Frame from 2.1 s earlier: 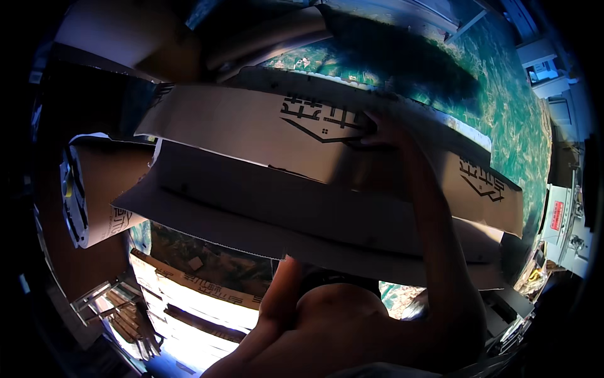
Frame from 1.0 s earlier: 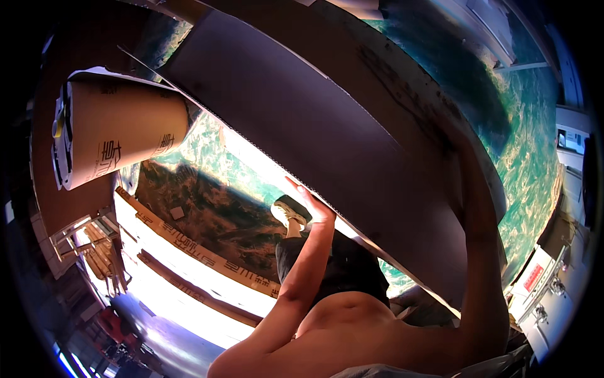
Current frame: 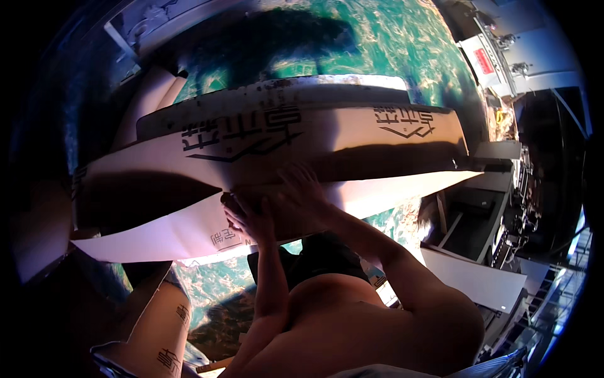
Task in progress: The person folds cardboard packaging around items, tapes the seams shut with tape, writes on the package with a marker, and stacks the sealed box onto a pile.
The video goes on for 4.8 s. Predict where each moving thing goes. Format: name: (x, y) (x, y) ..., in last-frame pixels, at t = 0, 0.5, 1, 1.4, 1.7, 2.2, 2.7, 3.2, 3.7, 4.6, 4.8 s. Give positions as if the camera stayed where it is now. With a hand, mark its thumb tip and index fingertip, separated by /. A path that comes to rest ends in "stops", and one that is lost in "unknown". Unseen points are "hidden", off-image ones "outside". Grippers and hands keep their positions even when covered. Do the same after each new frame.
long printed cardboard packaging: (278, 180) (314, 157) (333, 142) (345, 134) (346, 136) (340, 142) (254, 186) (232, 182) (172, 180) (252, 167) (263, 168)
yellowish packing tape roll: outside outside outside outside outside outside outside outside outside outside (149, 377)
left hand: (265, 197)/(235, 194) (206, 198)/(184, 194) (301, 178)/(285, 156) (331, 168)/(317, 155) (325, 158)/(313, 143) (328, 162)/(322, 147) (350, 159)/(343, 146) (257, 311)/(249, 313) (151, 367)/(151, 368) outside (148, 372)/(148, 372)
right hand: (283, 194)/(283, 170) (357, 166)/(360, 160) (337, 152)/(337, 140) (347, 135)/(345, 114) (347, 165)/(343, 151) (423, 131)/(425, 132) (339, 178)/(340, 157) (257, 210)/(242, 187) (196, 192)/(188, 169) (352, 160)/(355, 148) (358, 193)/(364, 182)

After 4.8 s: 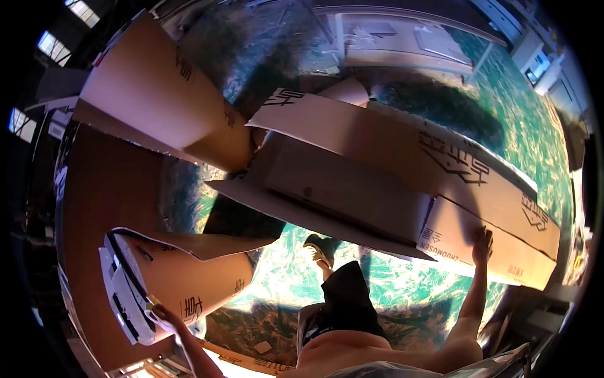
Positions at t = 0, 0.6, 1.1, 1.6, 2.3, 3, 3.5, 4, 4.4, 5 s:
long printed cardboard packaging: (411, 189) (431, 179) (457, 194) (454, 181) (443, 187) (458, 187) (432, 193) (438, 191) (446, 184) (436, 184)
yellowish packing tape roll: (154, 308) (474, 226) (507, 179) (487, 204) (479, 212) (470, 219) (480, 214) (489, 170) (485, 183) (478, 188)
yellow utility knife: hidden (442, 221) (474, 168) (474, 120) stops
left hand: (157, 304)/(155, 305) (423, 223)/(420, 222) (457, 199)/(450, 177) (455, 222)/(456, 214) (454, 228)/(451, 219) (452, 227)/(443, 224) (459, 231)/(449, 229) (460, 186)/(455, 183) (454, 195)/(451, 184) (443, 190)/(440, 183)
right hand: (477, 234)/(483, 226) (444, 215)/(449, 194) (477, 218)/(482, 202) (459, 200)/(456, 194) (447, 207)/(447, 203) (460, 181)/(465, 170) (453, 200)/(450, 193) (456, 198)/(453, 187) (447, 180)/(445, 178) (439, 178)/(437, 178)

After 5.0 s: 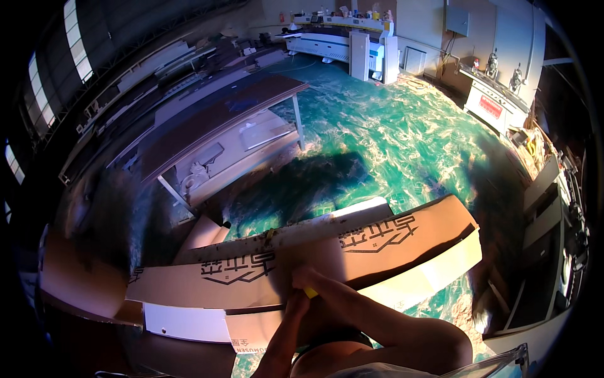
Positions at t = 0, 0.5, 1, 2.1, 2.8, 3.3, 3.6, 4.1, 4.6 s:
yellowish packing tape roll: (310, 291) (299, 283) (295, 283) (296, 280) (297, 280) (296, 279) (299, 278) (302, 281) (306, 283)
left hand: (306, 291)/(305, 284) (310, 284)/(305, 280) (304, 281)/(299, 279) (307, 285)/(301, 279) (305, 283)/(296, 275) (306, 284)/(300, 280) (309, 283)/(303, 277) stops
right hand: (297, 283)/(300, 281) (291, 277)/(290, 271) (291, 276)/(293, 275) (292, 274)/(294, 271) (295, 277)/(296, 274) (293, 277)/(296, 273) (295, 276)/(297, 271) (300, 274)/(303, 269) (295, 270)/(297, 264)

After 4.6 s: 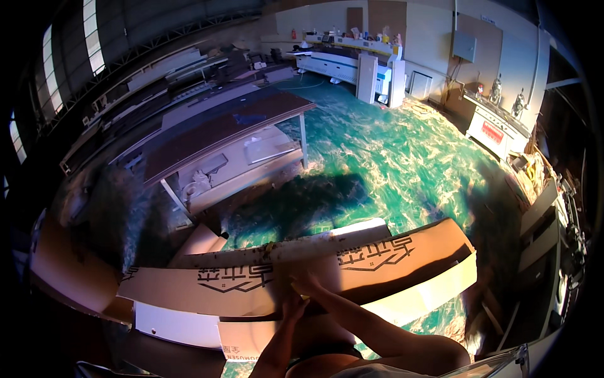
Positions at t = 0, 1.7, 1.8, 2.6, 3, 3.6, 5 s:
long printed cardboard packaging: (294, 299) (297, 298) (298, 298) (295, 301) (298, 311) (298, 311) (294, 315)
yellowish packing tape roll: (302, 296) (308, 303) (309, 303) (311, 302) (313, 308) (329, 295) (347, 330)
left hand: (310, 298)/(302, 289) (315, 304)/(309, 300) (316, 303)/(309, 300) (314, 309)/(308, 302) (313, 317)/(309, 309) (329, 301)/(325, 307) (325, 311)/(320, 309)
right hand: (293, 283)/(294, 277) (299, 288)/(302, 286) (299, 288)/(302, 285) (301, 292)/(303, 290) (310, 300)/(311, 299) (313, 248)/(314, 248) (344, 317)/(347, 323)

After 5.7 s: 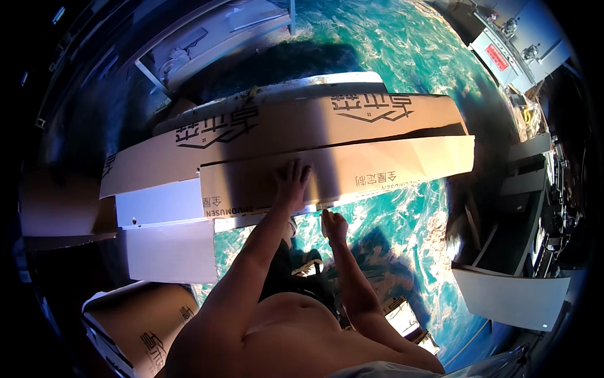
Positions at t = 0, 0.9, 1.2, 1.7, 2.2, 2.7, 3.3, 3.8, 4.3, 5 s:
long printed cardboard packaging: (278, 156) (274, 191) (301, 165) (301, 165) (301, 165) (301, 165) (301, 165) (324, 182) (335, 155) (343, 165)
yellowish packing tape roll: (327, 223) (342, 236) (348, 241) (321, 227) (331, 234) (348, 215) (416, 165) (413, 172) (418, 170) (410, 211)
yellow utility knife: (251, 93) (249, 95) (293, 128) (382, 203) (329, 214) (347, 164) (350, 156) stops
left hand: (301, 196)/(305, 168) (346, 228)/(344, 202) (348, 244)/(338, 235) (334, 211)/(325, 220) (322, 223)/(322, 221) (345, 202)/(347, 200) (432, 164)/(411, 151) (419, 210)/(412, 189) (393, 185)/(400, 164) (423, 198)/(419, 197)
right hand: (323, 206)/(327, 216) (273, 106)/(267, 101) (279, 103)/(278, 99) (391, 205)/(389, 198) (341, 212)/(341, 209) (350, 170)/(350, 159) (385, 84)/(384, 82) (379, 102)/(381, 106) (422, 158)/(421, 167) (408, 159)/(405, 140)

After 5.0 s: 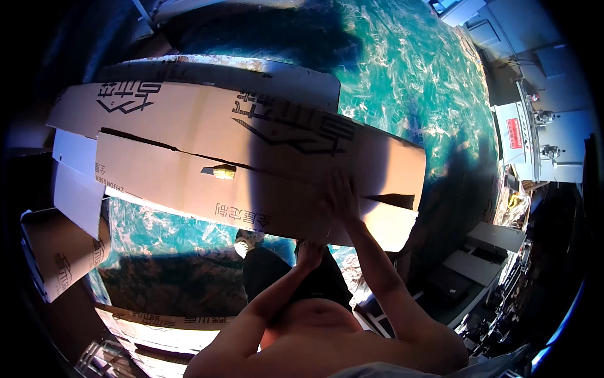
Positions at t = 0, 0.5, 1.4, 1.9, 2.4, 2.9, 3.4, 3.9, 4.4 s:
long printed cardboard packaging: (241, 165) (294, 182) (294, 182) (294, 182) (292, 181) (306, 183) (304, 187) (307, 192) (304, 185)
yellowish packing tape roll: (304, 249) (308, 253) (316, 257) (340, 220) (341, 226) stops
yellow utility knife: (220, 171) (233, 179) (318, 262) (334, 221) stops
left hand: (324, 246)/(321, 242) (349, 245)/(344, 240) (308, 249)/(308, 244) (349, 220)/(354, 201) (377, 243)/(365, 253) (370, 249)/(370, 251) (360, 244)/(356, 243) (364, 243)/(361, 240) (365, 239)/(351, 237)
right hand: (325, 198)/(334, 176) (255, 168)/(255, 154) (326, 240)/(327, 232) (377, 176)/(379, 156) (397, 163)/(401, 148) (396, 162)/(398, 160) (387, 157)/(383, 142) (398, 160)/(397, 135) (398, 175)/(392, 164)

